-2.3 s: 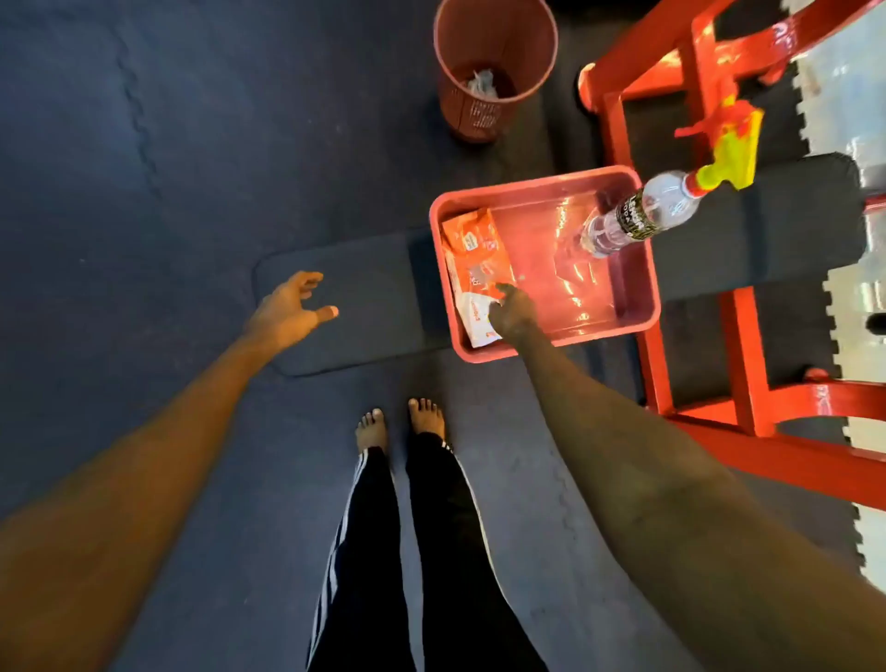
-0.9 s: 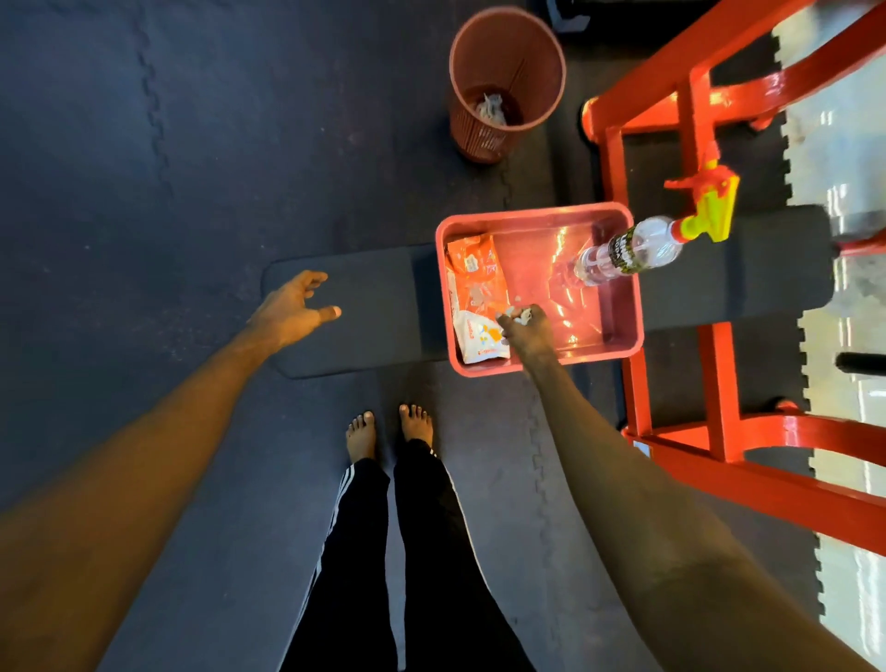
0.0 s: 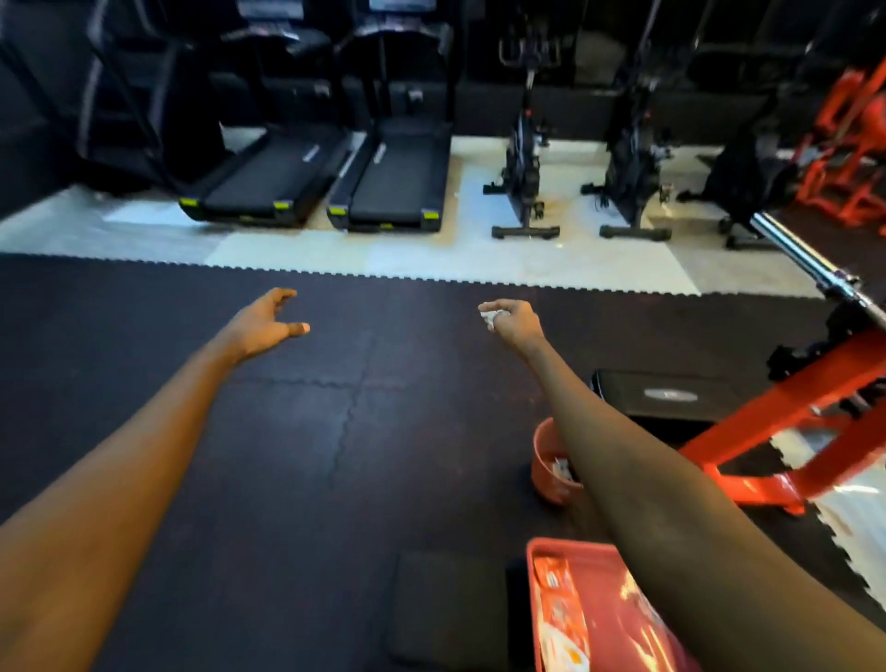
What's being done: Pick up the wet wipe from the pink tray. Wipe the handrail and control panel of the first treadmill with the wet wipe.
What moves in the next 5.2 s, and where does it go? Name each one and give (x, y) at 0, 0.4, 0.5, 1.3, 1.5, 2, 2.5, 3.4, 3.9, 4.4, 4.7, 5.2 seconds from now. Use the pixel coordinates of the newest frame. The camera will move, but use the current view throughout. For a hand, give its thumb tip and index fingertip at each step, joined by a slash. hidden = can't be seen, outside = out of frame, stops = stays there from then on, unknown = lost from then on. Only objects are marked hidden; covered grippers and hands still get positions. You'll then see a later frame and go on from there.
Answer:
crumpled white wet wipe: (490, 319) (366, 153) (338, 121) (251, 30) (236, 27) (221, 8) outside outside outside outside outside outside
left hand: (302, 321)/(285, 288) (160, 189)/(146, 155) (134, 156)/(119, 123) (113, 71)/(100, 48) (113, 59)/(102, 38) (119, 36)/(110, 17) (135, 23)/(127, 9) (149, 8)/outside (157, 5)/outside (162, 7)/outside (166, 7)/outside outside
right hand: (493, 317)/(473, 309) (356, 157)/(348, 154) (320, 134)/(324, 126) (242, 47)/(250, 38) (230, 45)/(236, 35) (214, 23)/(221, 15) (212, 11)/(215, 4) outside outside outside outside outside

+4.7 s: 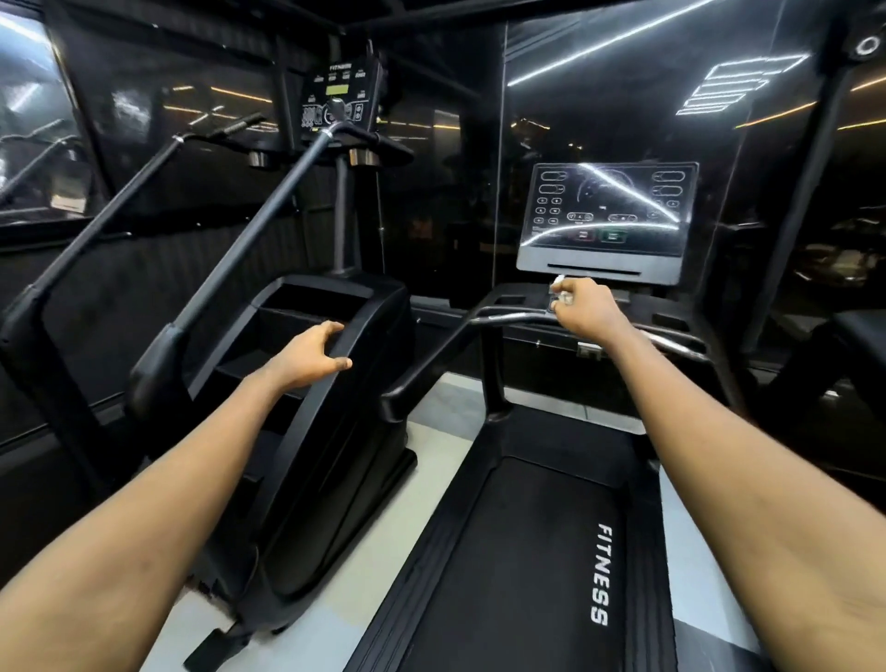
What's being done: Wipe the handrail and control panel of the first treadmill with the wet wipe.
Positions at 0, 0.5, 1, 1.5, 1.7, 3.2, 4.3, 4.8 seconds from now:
crumpled white wet wipe: (561, 290) (518, 218) (462, 270) (420, 344) (414, 348) (399, 370) (411, 401) (402, 406)
left hand: (349, 364)/(338, 329) (344, 283)/(329, 262) (339, 312)/(328, 301) (383, 379)/(378, 381) (389, 388)/(384, 387) (373, 399)/(378, 398) (384, 390)/(384, 387) (387, 392)/(383, 393)
right hand: (558, 304)/(551, 293) (513, 227)/(507, 223) (467, 271)/(456, 269) (431, 345)/(416, 347) (429, 359)/(413, 356) (412, 381)/(401, 372) (404, 405)/(406, 403) (396, 415)/(398, 400)

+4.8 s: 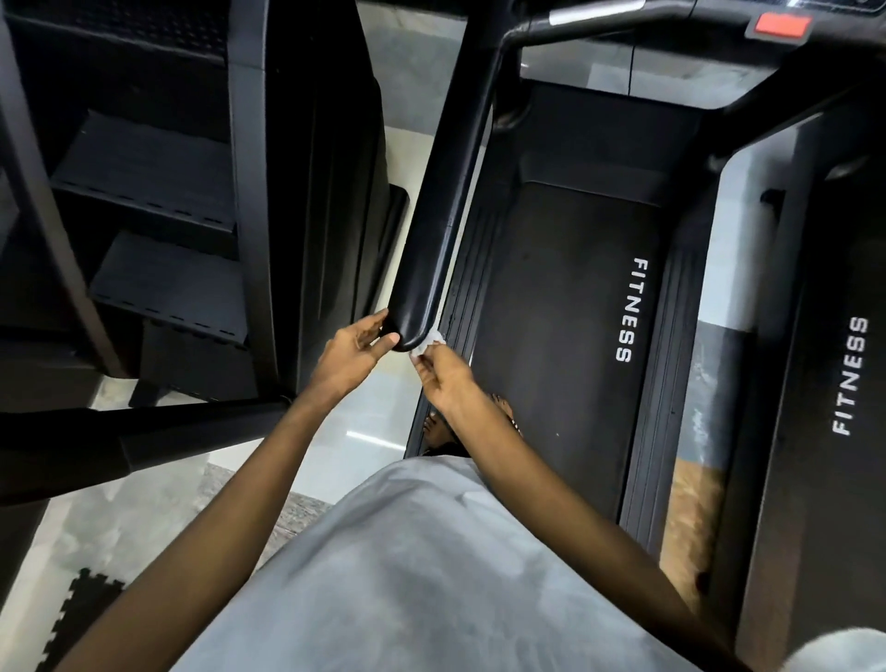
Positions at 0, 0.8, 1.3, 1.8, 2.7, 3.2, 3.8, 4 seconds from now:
crumpled white wet wipe: (429, 342) (437, 258) (430, 227) (404, 231) (383, 301) (387, 268) (396, 223) (420, 187)
left hand: (400, 342)/(388, 317) (427, 329)/(391, 309) (428, 317)/(391, 305) (423, 317)/(381, 318) (412, 320)/(377, 321) (403, 312)/(381, 311) (431, 288)/(383, 280) (432, 279)/(392, 276)
right hand: (422, 357)/(421, 340) (449, 273)/(437, 264) (449, 229)/(442, 224) (435, 241)/(415, 228) (384, 286)/(396, 287) (391, 259)/(406, 263) (418, 231)/(414, 230) (432, 188)/(419, 178)

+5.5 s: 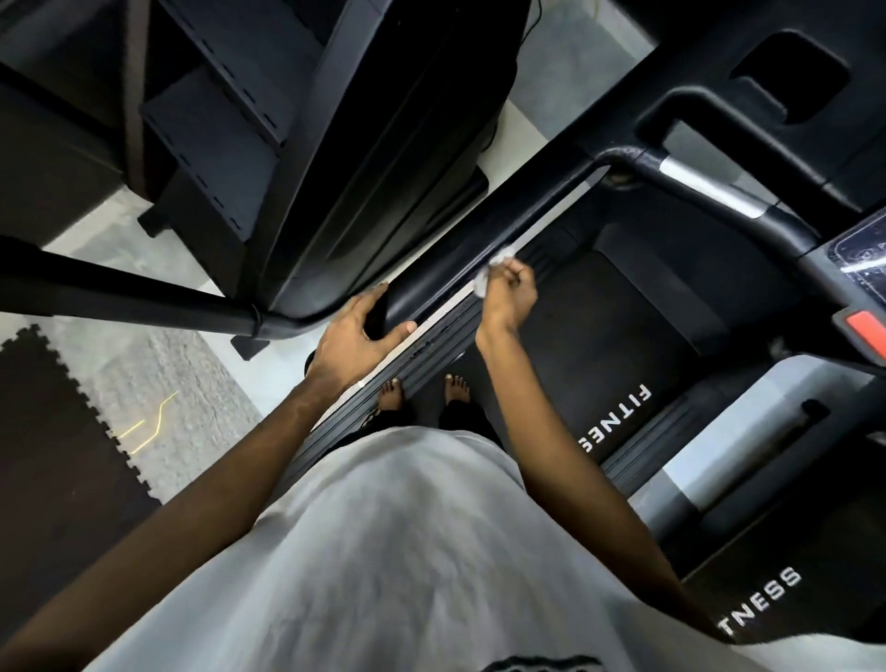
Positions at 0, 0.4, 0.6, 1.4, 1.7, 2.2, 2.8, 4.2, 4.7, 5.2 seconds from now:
crumpled white wet wipe: (491, 272) (506, 218) (486, 220) (460, 225) (424, 240) (391, 279) (449, 215) (484, 274) (497, 265) (509, 254)
left hand: (413, 325)/(385, 286) (415, 325)/(388, 286) (415, 323)/(384, 283) (401, 336)/(372, 287) (378, 337)/(359, 307) (381, 337)/(359, 309) (392, 331)/(379, 272) (431, 304)/(426, 254) (449, 298)/(451, 249) (465, 287)/(465, 240)
right hand: (494, 268)/(502, 259) (515, 227)/(512, 218) (503, 238)/(490, 222) (452, 244)/(461, 221) (427, 248)/(417, 243) (394, 269)/(402, 276) (452, 232)/(444, 226) (490, 269)/(490, 268) (496, 272)/(498, 264) (502, 268)/(502, 259)

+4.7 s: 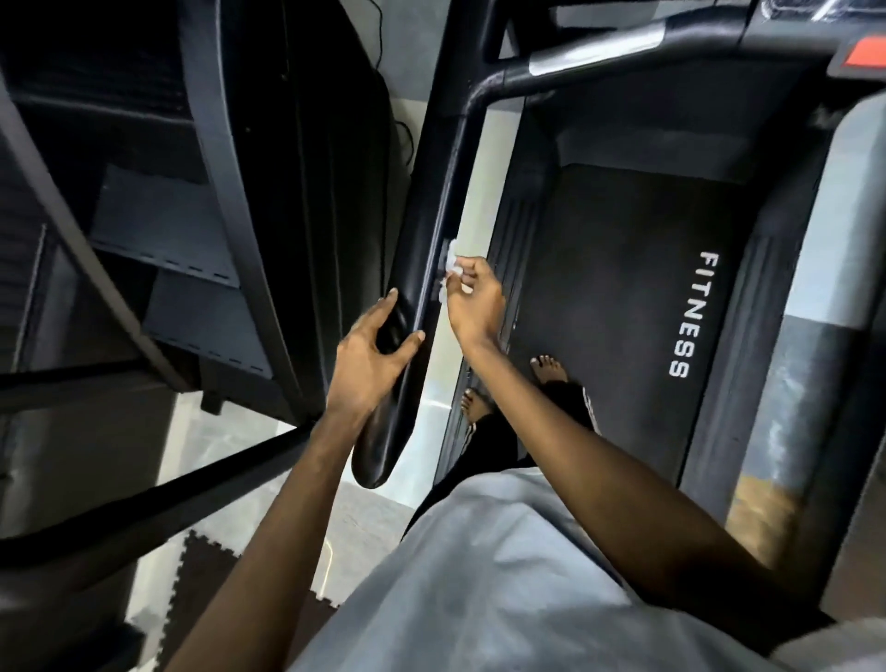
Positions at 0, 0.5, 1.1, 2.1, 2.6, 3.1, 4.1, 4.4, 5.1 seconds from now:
crumpled white wet wipe: (451, 270) (456, 252) (456, 223) (461, 144) (477, 155) (470, 155) (419, 147) (410, 168) (396, 194)
left hand: (422, 335)/(396, 290) (427, 317)/(401, 275) (432, 289)/(405, 255) (445, 242)/(412, 209) (449, 231)/(415, 198) (447, 231)/(414, 200) (439, 228)/(395, 208) (419, 263)/(380, 245) (394, 282)/(380, 282)
right hand: (455, 277)/(452, 268) (458, 269)/(453, 262) (464, 228)/(458, 220) (470, 140)/(467, 128) (480, 156)/(477, 151) (475, 152)/(471, 146) (453, 146)/(422, 147) (427, 201)/(416, 177) (380, 240)/(410, 235)

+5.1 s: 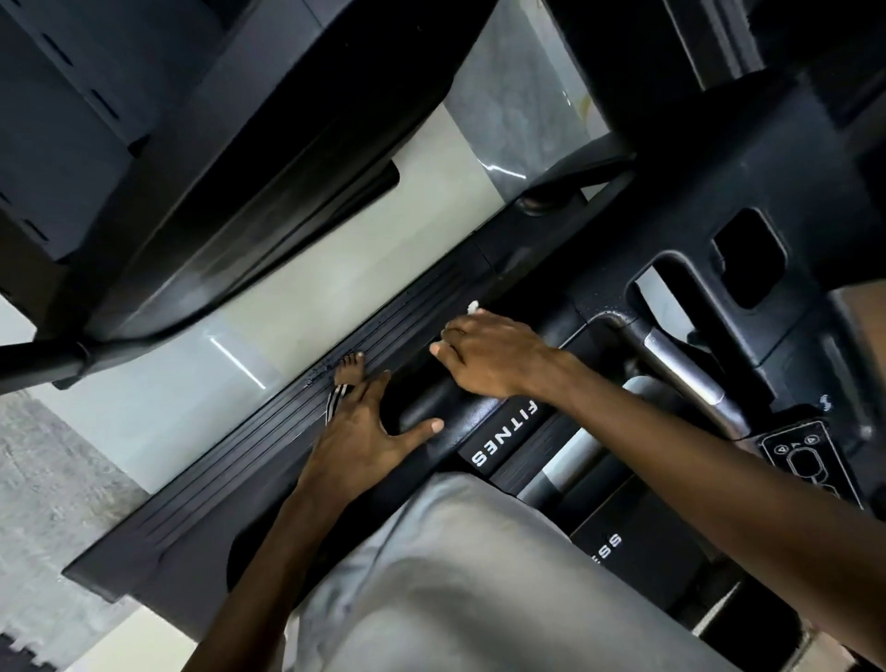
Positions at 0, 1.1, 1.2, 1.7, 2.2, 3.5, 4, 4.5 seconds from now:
crumpled white wet wipe: (473, 308) (525, 282) (543, 288) (544, 345) (544, 357) (447, 446) (479, 438) (434, 490)
left hand: (439, 422)/(390, 367) (460, 403)/(448, 334) (467, 399)/(459, 329) (480, 406)/(469, 335) (479, 421)/(473, 353) (455, 471)/(459, 404) (388, 525)/(407, 461) (354, 548)/(374, 487)
right hand: (435, 345)/(446, 340) (524, 306)/(517, 288) (550, 316)/(545, 288) (547, 379)/(558, 340) (559, 362)/(559, 352) (447, 447)/(449, 445) (481, 447)/(487, 436) (442, 485)/(449, 476)

